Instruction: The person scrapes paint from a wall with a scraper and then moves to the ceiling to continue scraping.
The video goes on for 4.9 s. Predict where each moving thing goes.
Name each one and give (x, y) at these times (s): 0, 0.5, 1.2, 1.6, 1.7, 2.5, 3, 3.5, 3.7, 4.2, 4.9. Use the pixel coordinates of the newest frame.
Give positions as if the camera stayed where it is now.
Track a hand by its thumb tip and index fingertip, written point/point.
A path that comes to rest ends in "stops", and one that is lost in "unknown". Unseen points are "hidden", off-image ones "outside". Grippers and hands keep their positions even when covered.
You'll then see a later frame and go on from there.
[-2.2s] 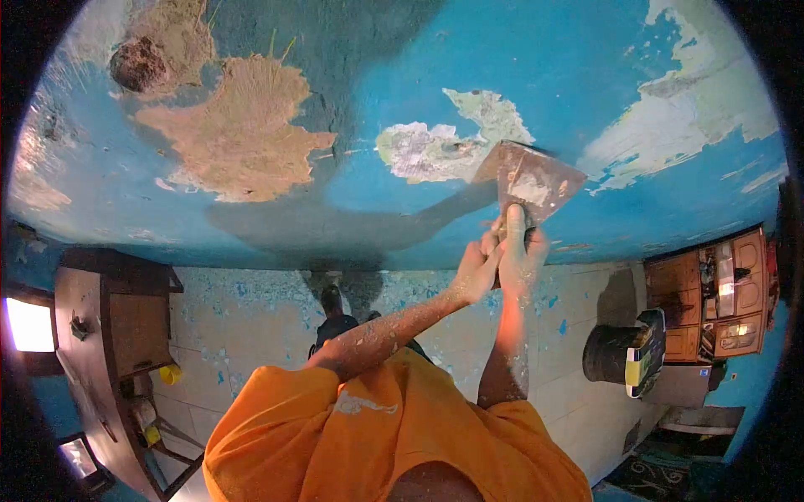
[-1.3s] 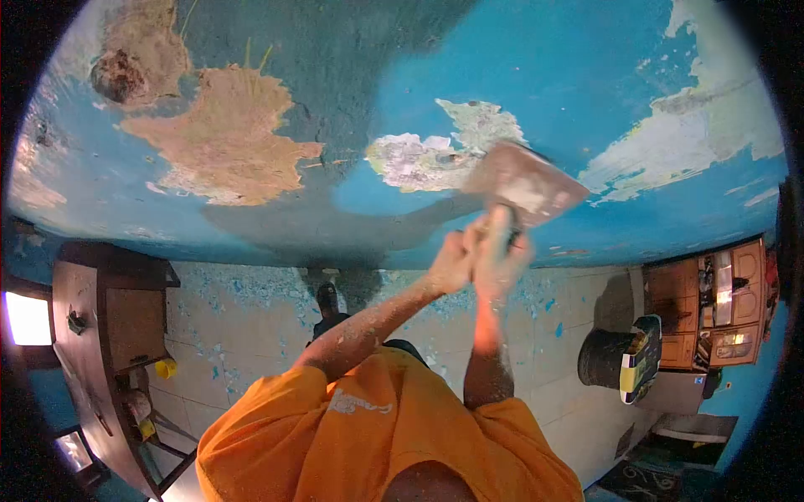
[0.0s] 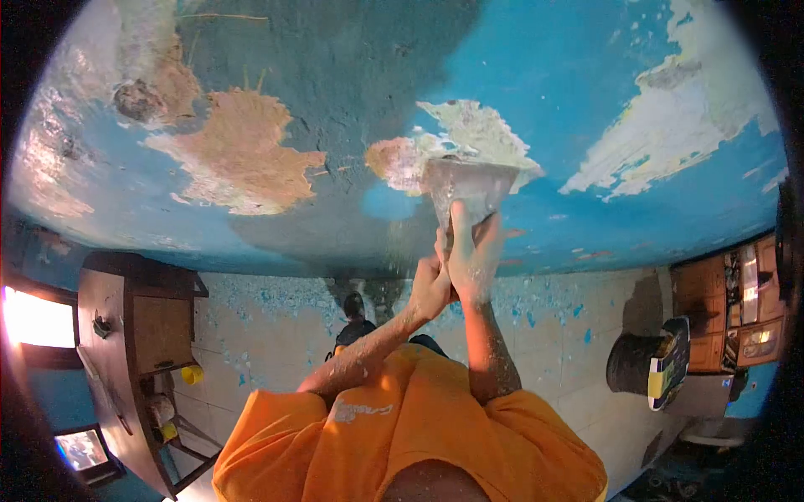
wide metal paint scraper: (466, 197) (486, 171) (485, 196) (458, 194) (440, 183) (436, 193) (411, 194) (427, 178) (435, 167) (419, 188) (411, 178)
left hand: (451, 242)/(465, 253) (457, 226)/(459, 250) (448, 246)/(447, 258) (432, 244)/(442, 259) (429, 235)/(444, 250) (409, 247)/(410, 282) (384, 252)/(392, 285) (387, 245)/(395, 271) (398, 246)/(397, 235) (390, 253)/(388, 283) (393, 252)/(400, 267)
right hand: (458, 195)/(467, 191) (478, 175)/(478, 177) (469, 200)/(478, 195) (436, 193)/(451, 189) (429, 185)/(444, 182) (426, 200)/(426, 194) (400, 203)/(402, 194) (407, 195)/(412, 188) (422, 181)/(422, 170) (414, 197)/(407, 191) (398, 191)/(405, 183)

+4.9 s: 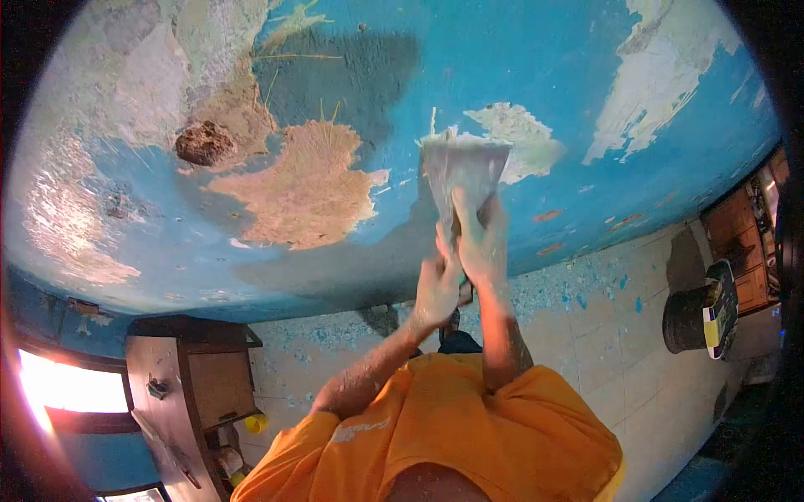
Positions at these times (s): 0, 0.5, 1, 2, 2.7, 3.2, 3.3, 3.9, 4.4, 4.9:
wide metal paint scraper: (461, 179) (454, 177) (457, 145) (440, 197) (415, 197) (420, 176) (422, 186) (427, 182) (419, 77) (436, 154)
left hand: (459, 248)/(466, 262) (448, 245)/(458, 271) (469, 233)/(460, 225) (437, 245)/(451, 268) (448, 264)/(436, 246) (422, 231)/(433, 255) (423, 241)/(432, 235) (434, 243)/(444, 268) (436, 190)/(453, 188) (441, 220)/(454, 241)
right hand: (458, 189)/(458, 185) (453, 192)/(452, 190) (444, 183)/(466, 175) (438, 196)/(447, 193) (397, 204)/(418, 203) (407, 178)/(412, 188) (416, 182)/(424, 184) (421, 191)/(427, 199) (412, 101)/(433, 119) (436, 162)/(443, 162)

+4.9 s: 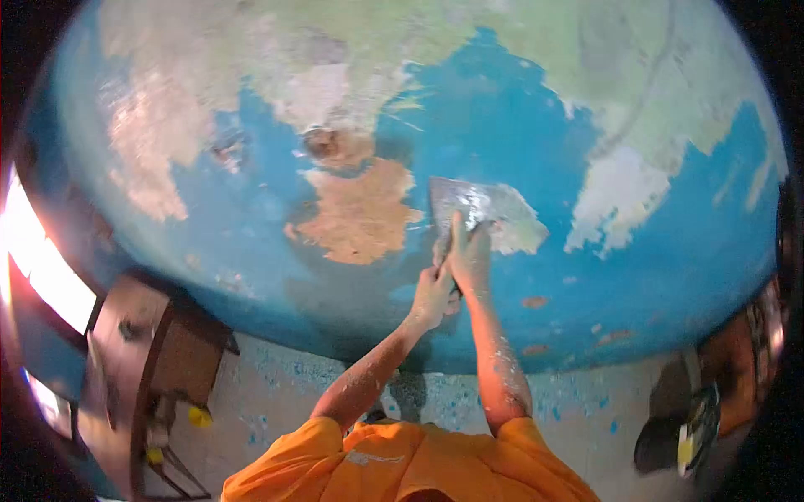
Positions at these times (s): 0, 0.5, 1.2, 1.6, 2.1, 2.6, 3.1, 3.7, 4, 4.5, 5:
wide metal paint scraper: (456, 210) (446, 220) (492, 251) (511, 234) (521, 245) (528, 249) (522, 254) (515, 264) (519, 266) (519, 266) (519, 282)
left hand: (447, 252)/(452, 272) (428, 263)/(420, 270) (474, 288)/(467, 291) (497, 276)/(492, 263) (502, 277)/(496, 262) (509, 286)/(502, 274) (517, 288)/(510, 275) (516, 296)/(511, 295) (521, 296)/(517, 307) (517, 290)/(514, 299) (517, 303)/(515, 311)
right hand: (455, 213)/(460, 220) (474, 336)/(471, 330) (492, 263)/(475, 264) (517, 242)/(495, 243) (519, 260)/(493, 262) (526, 263)/(501, 260) (524, 263)/(500, 267) (518, 273)/(504, 274) (525, 269)/(519, 267) (522, 258)/(515, 265) (530, 275)/(519, 284)

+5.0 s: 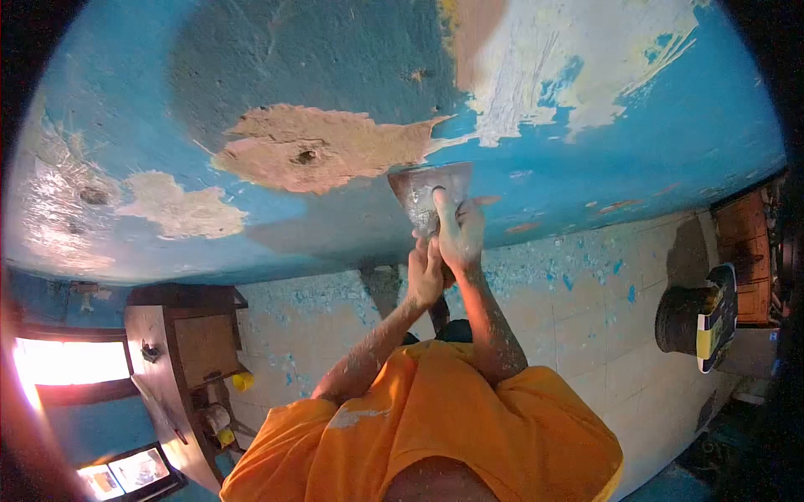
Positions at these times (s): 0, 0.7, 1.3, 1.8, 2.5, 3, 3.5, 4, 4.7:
wide metal paint scraper: (431, 200) (442, 187) (441, 184) (449, 187) (456, 160) (414, 179) (429, 175) (436, 144) (442, 170)
left hand: (432, 234)/(441, 235) (451, 230)/(446, 216) (445, 231)/(444, 217) (453, 228)/(464, 231) (458, 206)/(460, 200) (426, 227)/(441, 225) (436, 167)/(470, 183) (428, 134)/(450, 156) (438, 157)/(466, 164)
right hand: (438, 193)/(431, 204) (439, 198)/(441, 211) (440, 195)/(436, 211) (448, 208)/(445, 227) (446, 190)/(452, 193) (435, 249)/(452, 212) (443, 249)/(466, 207) (456, 233)/(462, 200) (455, 235)/(464, 192)

